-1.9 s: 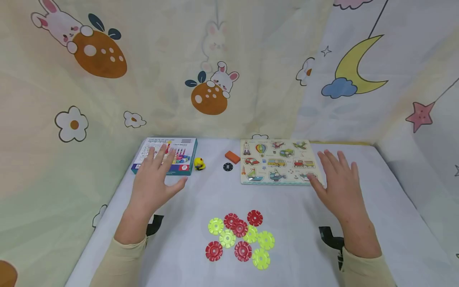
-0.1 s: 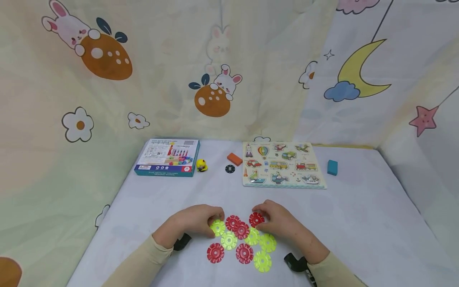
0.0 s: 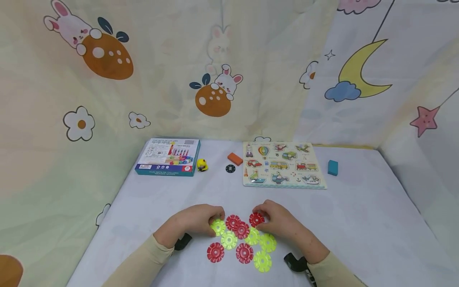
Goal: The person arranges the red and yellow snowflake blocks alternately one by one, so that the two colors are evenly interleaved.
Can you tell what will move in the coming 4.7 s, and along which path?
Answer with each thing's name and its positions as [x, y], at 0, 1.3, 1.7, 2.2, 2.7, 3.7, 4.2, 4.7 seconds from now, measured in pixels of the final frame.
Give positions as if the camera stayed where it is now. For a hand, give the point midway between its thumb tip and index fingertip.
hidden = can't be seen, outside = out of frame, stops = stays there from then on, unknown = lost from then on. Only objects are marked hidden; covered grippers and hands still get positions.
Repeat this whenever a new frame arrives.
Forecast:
yellow snowflake block: [218, 227] [213, 217] [193, 197] [175, 193] stops
red snowflake block: [257, 219] [263, 226] [263, 226] [263, 226] [263, 218] [219, 195] [197, 191] [191, 197]
left hand: [221, 231] [217, 221] [197, 200] [178, 196] stops
right hand: [256, 222] [261, 231] [260, 231] [261, 231] [261, 224] [216, 198] [194, 194] [192, 199]

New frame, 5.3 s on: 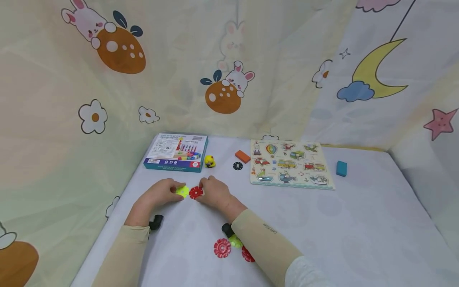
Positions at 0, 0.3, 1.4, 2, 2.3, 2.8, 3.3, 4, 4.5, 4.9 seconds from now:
yellow snowflake block: [275, 243] [275, 243] [275, 243] [275, 239] [274, 240] [275, 239] [275, 241] [254, 199] [224, 189] [212, 195]
left hand: [185, 192] [188, 192] [196, 194] stops
right hand: [199, 195] [199, 196] [232, 210] [273, 243] [275, 245] [276, 244] [277, 241] [253, 200] [225, 191] [214, 195]

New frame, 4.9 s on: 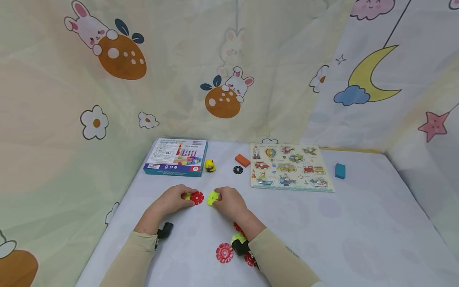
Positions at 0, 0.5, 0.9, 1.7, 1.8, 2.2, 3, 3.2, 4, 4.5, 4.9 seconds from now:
red snowflake block: [249, 232] [249, 232] [249, 232] [249, 232] [249, 232] [249, 232] [249, 232] [250, 236] [239, 199] [222, 202] [223, 200]
left hand: [197, 199] [198, 199] [200, 198] [210, 200] stops
right hand: [215, 198] [214, 200] [214, 200] [216, 199] [217, 200] [235, 204] [251, 235] [253, 234] [239, 199] [227, 199] [226, 203]

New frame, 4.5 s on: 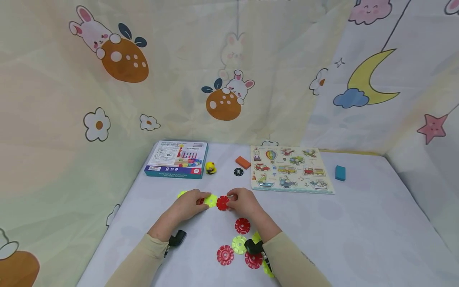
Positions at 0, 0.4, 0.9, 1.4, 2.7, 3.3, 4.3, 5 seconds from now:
yellow snowflake block: [257, 238] [257, 238] [257, 238] [257, 238] [257, 238] [255, 242] [251, 242] [254, 201]
left hand: [211, 203] [211, 202] [211, 202] [212, 202] [227, 204] stops
right hand: [228, 200] [226, 205] [229, 204] [228, 204] [245, 231] [264, 245] [251, 246] [251, 203]

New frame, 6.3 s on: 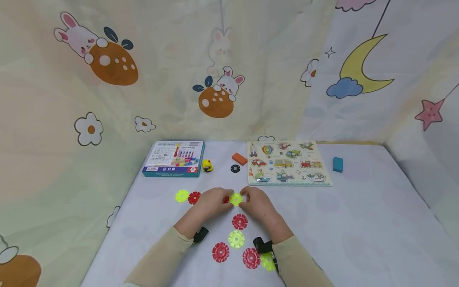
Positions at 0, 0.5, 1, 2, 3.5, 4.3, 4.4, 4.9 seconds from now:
red snowflake block: [240, 222] [240, 222] [240, 222] [247, 207] [250, 198] stops
left hand: [234, 201] [238, 201] [238, 201] [237, 200] [242, 199] [253, 200] stops
right hand: [241, 201] [244, 202] [249, 237] [247, 209] [253, 199] [260, 201] [263, 207] [270, 259]

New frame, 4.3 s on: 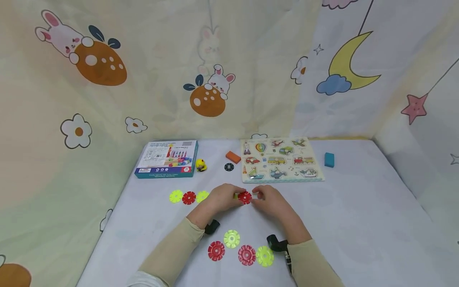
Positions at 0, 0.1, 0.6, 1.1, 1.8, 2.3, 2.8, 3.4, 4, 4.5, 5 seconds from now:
yellow snowflake block: [265, 256] [265, 256] [264, 255] [265, 256] [268, 227] [262, 192] [259, 195] stops
left hand: [247, 198] [247, 198] [247, 198] [247, 199] [247, 199] [247, 198] [247, 198] [260, 197] stops
right hand: [254, 199] [257, 204] [265, 256] [266, 258] [263, 228] [261, 193] [266, 198] [266, 198] [262, 210] [248, 260] [250, 256]

